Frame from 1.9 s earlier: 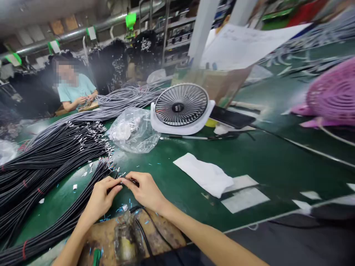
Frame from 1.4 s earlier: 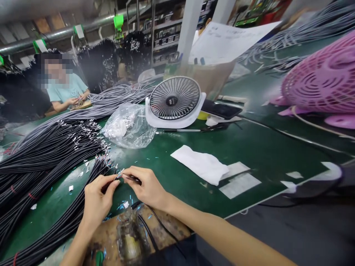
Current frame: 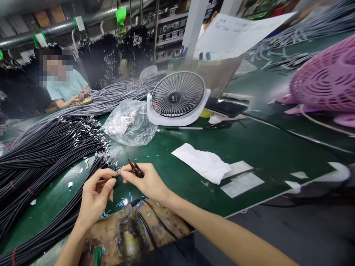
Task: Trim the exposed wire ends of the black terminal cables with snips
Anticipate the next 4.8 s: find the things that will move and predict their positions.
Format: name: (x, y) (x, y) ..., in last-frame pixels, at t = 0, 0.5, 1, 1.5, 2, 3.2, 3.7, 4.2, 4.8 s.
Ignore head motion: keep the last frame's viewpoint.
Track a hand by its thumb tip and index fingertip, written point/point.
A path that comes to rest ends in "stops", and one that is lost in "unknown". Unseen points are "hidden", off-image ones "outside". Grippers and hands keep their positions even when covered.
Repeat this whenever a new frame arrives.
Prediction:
black thread snips: (136, 169) (135, 167) (132, 175) (134, 180) stops
black terminal cable: (109, 178) (110, 186) (104, 184) (105, 186) (105, 187) (109, 181) (106, 181) (106, 184) (107, 184)
left hand: (115, 180)/(115, 177) (118, 181)/(121, 182) (110, 183)/(112, 178) (112, 183)/(114, 179) (112, 185)/(115, 179) (113, 181)/(113, 187) (112, 182)/(109, 178) (113, 184)/(110, 182) (111, 183)/(111, 183)
right hand: (122, 172)/(119, 177) (123, 173)/(126, 182) (122, 173)/(115, 170) (121, 176)/(112, 180) (120, 177)/(112, 183) (122, 174)/(118, 179) stops

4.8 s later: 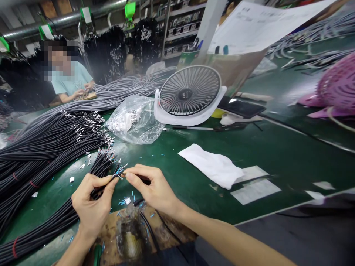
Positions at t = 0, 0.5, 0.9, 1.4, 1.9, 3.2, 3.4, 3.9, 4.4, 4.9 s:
black thread snips: (141, 178) (141, 178) (143, 177) (143, 177) (140, 174) (131, 174) (132, 175) (125, 182) (160, 146) (135, 180)
left hand: (114, 181)/(113, 180) (113, 181)/(114, 180) (115, 182)/(116, 180) (114, 176)/(116, 185) (124, 187)/(122, 191) (126, 183)/(124, 191) (124, 184)/(124, 193) (125, 187)/(122, 195) (123, 186)/(115, 195) (124, 179)/(118, 198)
right hand: (126, 173)/(120, 179) (126, 173)/(120, 179) (127, 172)/(122, 177) (127, 172)/(123, 178) (125, 172)/(130, 180) (124, 174)/(129, 178) (125, 174)/(130, 180) (127, 179)/(132, 185) (136, 152)/(144, 168) (126, 180)/(134, 188)

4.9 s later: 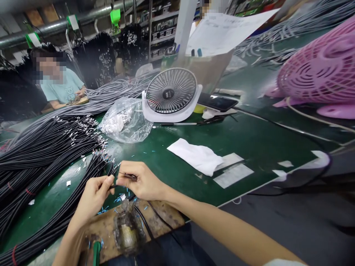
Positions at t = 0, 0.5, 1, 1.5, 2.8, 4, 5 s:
black thread snips: (128, 177) (128, 171) (132, 169) (130, 163) (132, 159) (130, 171) (130, 166)
left hand: (117, 176)/(113, 195) (116, 182)/(112, 187) (113, 179)/(111, 187) (116, 180)/(114, 187) (112, 181)/(109, 186) (107, 174)/(106, 192) (113, 182)/(116, 180)
right hand: (120, 177)/(127, 184) (119, 169)/(127, 174) (118, 172)/(123, 176) (118, 171)/(125, 175) (122, 158)/(131, 169) (115, 172)/(117, 173) (117, 171)/(123, 176)

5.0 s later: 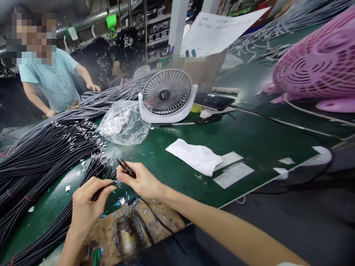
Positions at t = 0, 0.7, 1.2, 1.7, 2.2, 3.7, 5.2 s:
black thread snips: (127, 169) (127, 177) (126, 169) (124, 168) (125, 167) (135, 158) (129, 174)
left hand: (111, 187)/(114, 185) (108, 180)/(104, 200) (111, 188)/(114, 189) (111, 186)/(113, 191) (108, 187)/(113, 186) (110, 182)/(111, 183) (111, 186)/(115, 181)
right hand: (113, 175)/(121, 180) (113, 177)/(117, 182) (111, 176)/(122, 179) (119, 166)/(123, 168) (110, 174)/(120, 178) (126, 159)/(124, 160) (120, 174)/(116, 178)

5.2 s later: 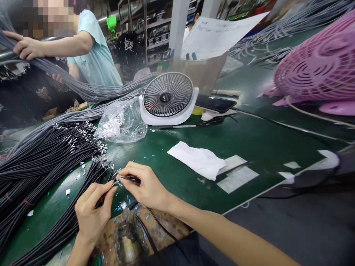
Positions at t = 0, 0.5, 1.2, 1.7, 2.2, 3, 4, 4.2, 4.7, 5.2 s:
black thread snips: (130, 178) (129, 169) (133, 182) (130, 180) (127, 183) (130, 173) (134, 170) (134, 170) (131, 173) (130, 173)
right hand: (121, 178)/(117, 182) (118, 180)/(119, 185) (120, 182)/(115, 181) (120, 180)/(116, 183) (119, 185)/(116, 183) (121, 189)/(120, 191) (121, 180)/(120, 183) (121, 181)/(121, 184) (122, 178)/(122, 186) (116, 187)/(115, 184)

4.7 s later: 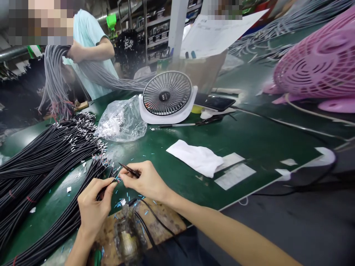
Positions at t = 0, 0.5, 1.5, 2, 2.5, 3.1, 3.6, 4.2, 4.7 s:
black thread snips: (130, 171) (129, 170) (121, 187) (135, 162) (130, 163) (126, 173) (126, 178) (126, 182) (126, 184)
black terminal cable: (108, 185) (105, 183) (105, 186) (98, 187) (101, 175) (107, 179) (110, 184) (109, 189) (110, 190)
left hand: (113, 187)/(116, 184) (112, 183)/(112, 183) (111, 186)/(111, 180) (98, 170)/(99, 175) (104, 173)/(102, 169) (110, 177)/(112, 178) (112, 182)/(115, 184) (114, 187)/(115, 189) (114, 190)/(116, 189)
right hand: (121, 175)/(122, 183) (116, 183)/(115, 181) (116, 189)/(115, 185) (129, 163)/(130, 166) (127, 165)/(134, 166) (125, 175)/(127, 175) (126, 176)/(127, 180) (127, 182)/(127, 184) (128, 185)/(126, 188)

